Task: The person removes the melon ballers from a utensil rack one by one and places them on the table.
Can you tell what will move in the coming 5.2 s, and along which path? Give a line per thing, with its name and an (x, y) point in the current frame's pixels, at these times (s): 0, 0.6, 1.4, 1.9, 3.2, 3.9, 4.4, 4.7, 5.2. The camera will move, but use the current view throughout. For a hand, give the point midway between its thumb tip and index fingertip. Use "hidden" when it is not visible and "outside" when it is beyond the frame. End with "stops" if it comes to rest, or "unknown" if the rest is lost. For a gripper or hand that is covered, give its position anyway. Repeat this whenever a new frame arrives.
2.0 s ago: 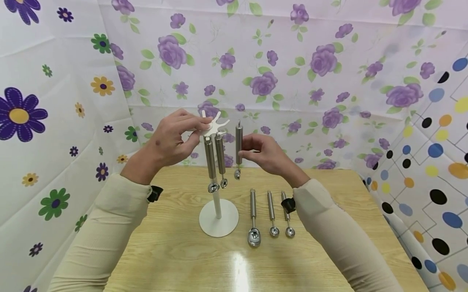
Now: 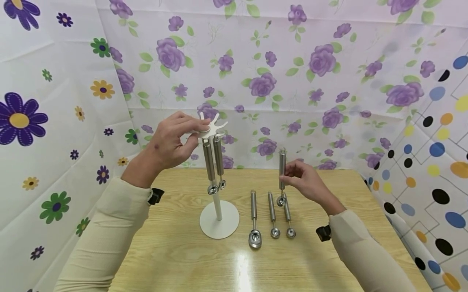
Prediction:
steel melon baller: (282, 177) (297, 182) (295, 181) (293, 198) (293, 211) (295, 210) (296, 211) (298, 211) (299, 220)
right hand: (277, 174) (285, 179) (292, 188) (296, 198) (294, 206) (294, 207) (295, 209) (295, 209) (299, 202)

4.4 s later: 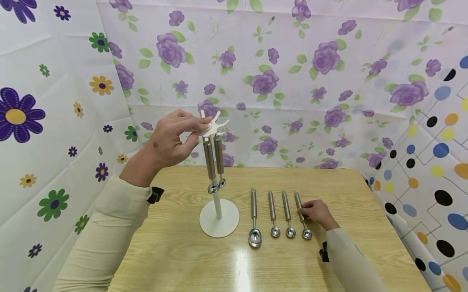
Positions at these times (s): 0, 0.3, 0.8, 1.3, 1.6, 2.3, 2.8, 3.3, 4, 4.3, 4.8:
steel melon baller: (302, 215) (303, 215) (305, 225) stops
right hand: (295, 208) (295, 208) (299, 201) (293, 193) (288, 195) (278, 182) (268, 172) (260, 165) (244, 156) (236, 154) (224, 151)

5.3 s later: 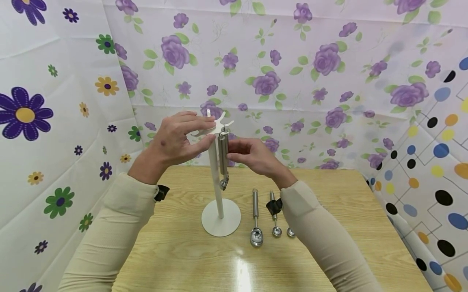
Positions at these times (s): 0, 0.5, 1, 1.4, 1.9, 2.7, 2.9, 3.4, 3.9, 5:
small steel melon baller: (227, 155) (230, 152) (236, 150) (247, 159) (267, 170) (288, 180) (291, 183) (299, 188) (308, 193) (320, 205)
right hand: (222, 151) (226, 150) (234, 149) (243, 159) (262, 170) (283, 179) (286, 181) (293, 186) (303, 190) (314, 196)

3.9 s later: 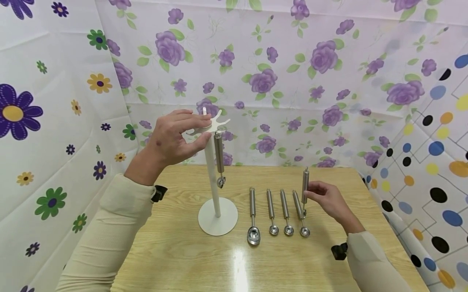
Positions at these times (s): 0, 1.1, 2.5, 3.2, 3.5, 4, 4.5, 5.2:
small steel melon baller: (305, 192) (316, 203) (314, 213) stops
right hand: (300, 189) (311, 195) (307, 205) (306, 205) (305, 205) (308, 205) (297, 195) (281, 180)

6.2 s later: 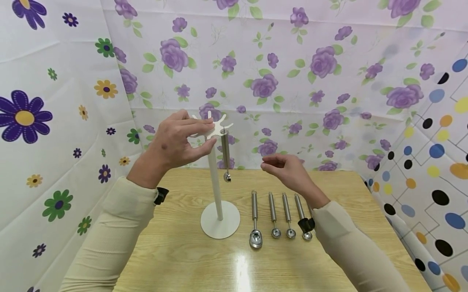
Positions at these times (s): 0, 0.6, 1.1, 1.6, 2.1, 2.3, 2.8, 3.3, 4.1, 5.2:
steel melon baller: (226, 157) (226, 157) (225, 155) (227, 154) (236, 151) (237, 150) (249, 157) (265, 171) (284, 181) (315, 195)
right hand: (259, 164) (233, 154) (221, 155) (224, 155) (232, 151) (235, 151) (246, 159) (261, 172) (280, 181) (310, 193)

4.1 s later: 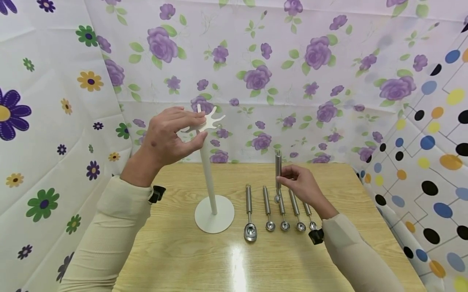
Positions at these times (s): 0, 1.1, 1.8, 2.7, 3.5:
steel melon baller: (278, 177) (308, 190) (321, 200) (322, 205) (319, 209)
right hand: (273, 176) (303, 187) (314, 195) (314, 199) (312, 203)

